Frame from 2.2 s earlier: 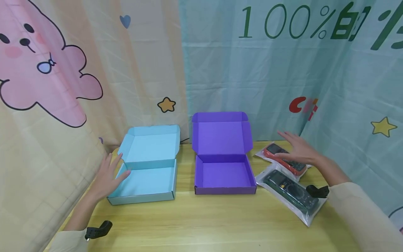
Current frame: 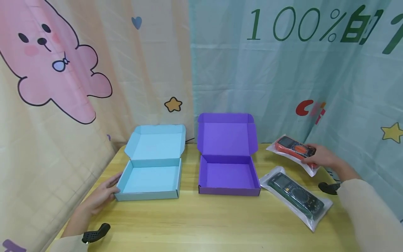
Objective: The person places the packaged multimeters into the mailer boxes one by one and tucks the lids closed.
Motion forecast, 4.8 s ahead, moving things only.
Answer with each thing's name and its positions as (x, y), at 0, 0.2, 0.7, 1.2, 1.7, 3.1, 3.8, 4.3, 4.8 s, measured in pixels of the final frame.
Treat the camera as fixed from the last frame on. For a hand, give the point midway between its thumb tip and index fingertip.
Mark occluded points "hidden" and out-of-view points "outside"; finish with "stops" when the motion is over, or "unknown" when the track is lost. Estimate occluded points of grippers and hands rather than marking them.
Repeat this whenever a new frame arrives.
red multimeter in plastic bag: (294, 150) (293, 146) (280, 135) (257, 134) (232, 136) (173, 156) (158, 164) (151, 169) (151, 176)
right hand: (305, 155) (305, 150) (289, 139) (265, 136) (239, 137) (179, 157) (165, 164) (158, 169) (157, 176)

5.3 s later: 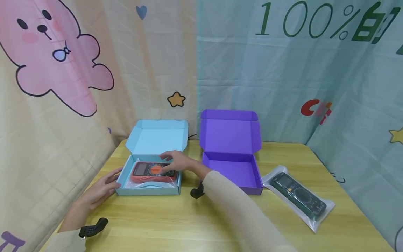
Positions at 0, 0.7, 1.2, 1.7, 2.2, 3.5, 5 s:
left hand: (119, 176) (119, 154) (122, 141) (120, 140) (125, 143) (122, 148) (122, 157)
right hand: (157, 164) (167, 144) (176, 136) (180, 135) (183, 138) (184, 144) (178, 150)

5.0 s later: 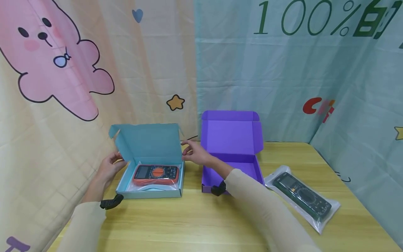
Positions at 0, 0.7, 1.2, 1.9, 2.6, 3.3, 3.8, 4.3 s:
light blue mailer box: (152, 164) (150, 168) (150, 172) (150, 172) (149, 174) (149, 176) stops
left hand: (124, 160) (123, 161) (121, 163) (103, 153) (108, 158) (110, 166) (110, 172) (112, 178)
right hand: (179, 152) (178, 158) (177, 161) (179, 154) (177, 156) (176, 162) (174, 171) (174, 178)

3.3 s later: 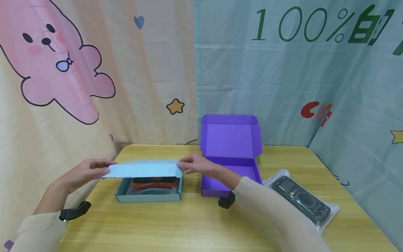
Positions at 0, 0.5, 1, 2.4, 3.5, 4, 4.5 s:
left hand: (110, 169) (110, 175) (112, 181) (115, 185) (117, 187) (111, 194) (112, 203)
right hand: (176, 164) (174, 174) (174, 181) (174, 187) (172, 187) (164, 192) (168, 191)

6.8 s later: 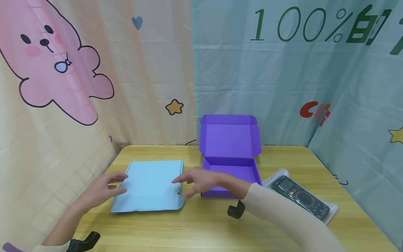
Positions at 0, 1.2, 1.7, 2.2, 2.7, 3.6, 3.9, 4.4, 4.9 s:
left hand: (125, 185) (124, 197) stops
right hand: (175, 192) (179, 203) (178, 204) (177, 205) stops

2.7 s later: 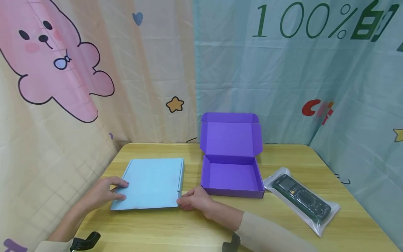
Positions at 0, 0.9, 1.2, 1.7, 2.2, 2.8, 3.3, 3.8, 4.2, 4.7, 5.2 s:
left hand: (125, 195) (124, 195) (124, 195) (125, 195) (125, 195) (126, 194) (125, 194) (125, 194) (125, 194) (117, 194) (116, 196)
right hand: (176, 204) (176, 205) (177, 205) (175, 206) (175, 205) (175, 204) (175, 205) (176, 205) (177, 204) (175, 196) (175, 198)

